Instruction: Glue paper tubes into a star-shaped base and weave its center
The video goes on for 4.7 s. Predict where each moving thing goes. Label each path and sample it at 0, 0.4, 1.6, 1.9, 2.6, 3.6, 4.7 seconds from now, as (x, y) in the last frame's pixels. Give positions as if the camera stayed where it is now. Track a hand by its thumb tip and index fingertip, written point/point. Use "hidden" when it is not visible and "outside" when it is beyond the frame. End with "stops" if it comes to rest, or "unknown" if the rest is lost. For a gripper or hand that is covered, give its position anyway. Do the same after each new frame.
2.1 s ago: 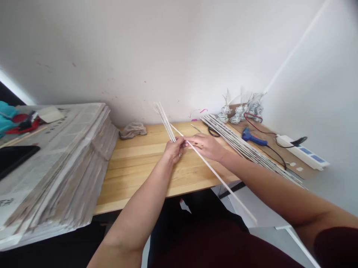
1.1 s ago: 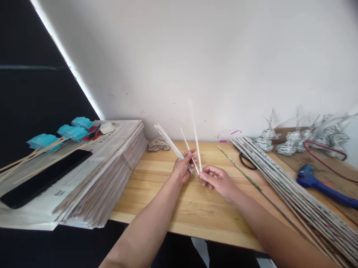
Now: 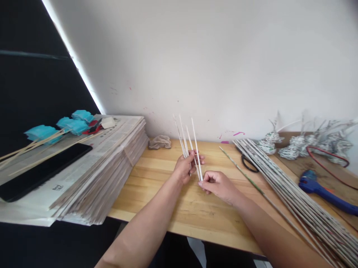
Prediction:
bunch of folded paper tubes: (183, 141) (182, 140) (173, 140) (172, 139) (172, 139) (179, 139) (185, 145)
white paper tube: (197, 160) (195, 157) (191, 156) (190, 156) (189, 155) (191, 154) (190, 149)
left hand: (196, 150)/(197, 153) (195, 149)/(198, 149) (190, 147)/(192, 148) (188, 147)/(191, 148) (188, 147)/(190, 148) (193, 148)/(196, 148) (194, 149)/(197, 157)
right hand: (198, 183)/(206, 186) (199, 184)/(206, 185) (200, 181)/(204, 185) (200, 182)/(205, 185) (199, 181)/(201, 184) (199, 179)/(205, 184) (207, 169)/(209, 175)

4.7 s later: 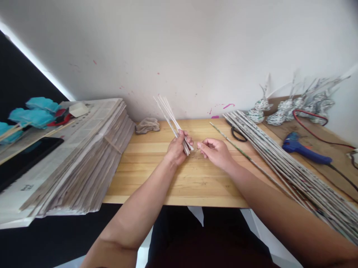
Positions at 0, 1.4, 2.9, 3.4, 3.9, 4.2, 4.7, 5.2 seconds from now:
bunch of folded paper tubes: (171, 123) (173, 119) (155, 122) (163, 123) (162, 119) (159, 118) (154, 117) (152, 118)
paper tube with green print: (246, 156) (254, 162) (199, 150) (189, 146) (190, 144) (185, 141) (188, 151) (185, 152)
left hand: (182, 126)/(186, 134) (189, 130)/(190, 137) (178, 126)/(178, 126) (183, 128)/(183, 126) (185, 129)/(185, 126) (182, 127)/(183, 125) (177, 125)/(179, 126) (178, 126)/(178, 123)
right hand: (197, 144)/(200, 150) (256, 164)/(259, 165) (202, 146)/(203, 142) (191, 149)/(190, 146) (191, 147)/(195, 155) (191, 151)/(195, 159) (192, 149)/(193, 152) (193, 149)/(191, 152)

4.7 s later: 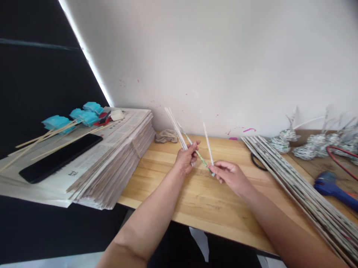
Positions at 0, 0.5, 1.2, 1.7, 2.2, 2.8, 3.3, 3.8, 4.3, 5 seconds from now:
bunch of folded paper tubes: (178, 132) (176, 132) (178, 130) (179, 130) (182, 126) (182, 126) stops
paper tube with green print: (210, 170) (207, 171) (199, 148) (198, 144) stops
left hand: (198, 142)/(199, 143) (199, 144)/(198, 140) (200, 142)/(201, 142) (203, 144)/(201, 142) (204, 145)/(204, 143) (203, 143)/(201, 138) (201, 142)/(194, 133) (198, 140)/(197, 135) (200, 141)/(201, 140) (199, 142)/(202, 142)
right hand: (210, 168)/(210, 171) (212, 168)/(207, 171) (206, 174)/(212, 180) (206, 173)/(211, 180) (206, 173)/(213, 180) stops

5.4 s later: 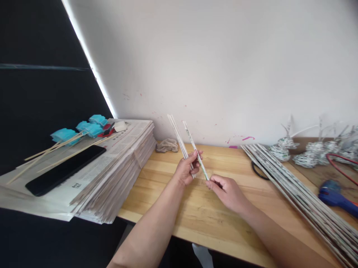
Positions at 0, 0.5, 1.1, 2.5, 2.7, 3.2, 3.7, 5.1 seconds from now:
bunch of folded paper tubes: (180, 139) (174, 141) (172, 144) (182, 141) (180, 140) (179, 139) (176, 139) (179, 138)
left hand: (198, 151)/(201, 153) (194, 149)/(196, 152) (191, 148)/(193, 151) (199, 147)/(199, 149) (199, 146)/(199, 149) (197, 145)/(198, 148) (196, 144)/(196, 147) (201, 148)/(198, 150)
right hand: (207, 182)/(214, 191) (206, 185)/(209, 188) (208, 185)/(211, 187) (209, 180)/(214, 183) (209, 181)/(211, 180) (209, 179)/(212, 186) (212, 174)/(214, 178) (209, 180)/(211, 187)

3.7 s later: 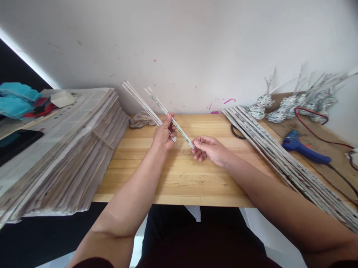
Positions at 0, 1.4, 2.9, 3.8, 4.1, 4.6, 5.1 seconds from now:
bunch of folded paper tubes: (146, 107) (148, 105) (174, 100) (183, 102) (177, 108) (180, 114) (186, 118)
paper tube with green print: (173, 121) (175, 120) (185, 113) (190, 113) (197, 115) (227, 118) (253, 139)
left hand: (172, 111)/(173, 115) (178, 114)/(176, 118) (196, 129)/(194, 127) (201, 130)/(200, 127) (187, 118)/(194, 119) (190, 122)/(193, 125) (197, 129)/(198, 131)
right hand: (192, 142)/(194, 146) (189, 148)/(192, 154) (193, 142)/(196, 147) (194, 142)/(197, 144) (199, 135)/(201, 136) (200, 134)/(204, 134) (196, 139)/(194, 138)

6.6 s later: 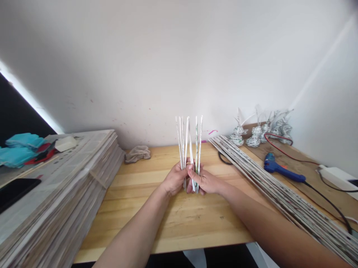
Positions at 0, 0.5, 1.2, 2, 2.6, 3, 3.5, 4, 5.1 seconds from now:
bunch of folded paper tubes: (182, 147) (182, 149) (176, 141) (193, 146) (194, 147) (193, 143) (174, 142) (169, 143) (209, 158)
paper tube with green print: (198, 153) (195, 153) (179, 137) (201, 144) (202, 144) (204, 140) (195, 171) (193, 185) (196, 189)
left hand: (193, 165)/(196, 163) (195, 167)/(201, 161) (190, 161)/(193, 164) (196, 169)/(199, 168) (198, 169)/(200, 169) (199, 168)/(200, 168) (187, 158)/(188, 159) (178, 155)/(180, 155) (195, 181)/(195, 178)
right hand: (189, 169)/(190, 192) (188, 170)/(191, 189) (189, 176)/(190, 169) (191, 167)/(190, 165) (194, 163)/(190, 165) (195, 162)/(193, 167) (198, 159)/(193, 164) (201, 185)/(197, 187) (195, 216)/(194, 192)

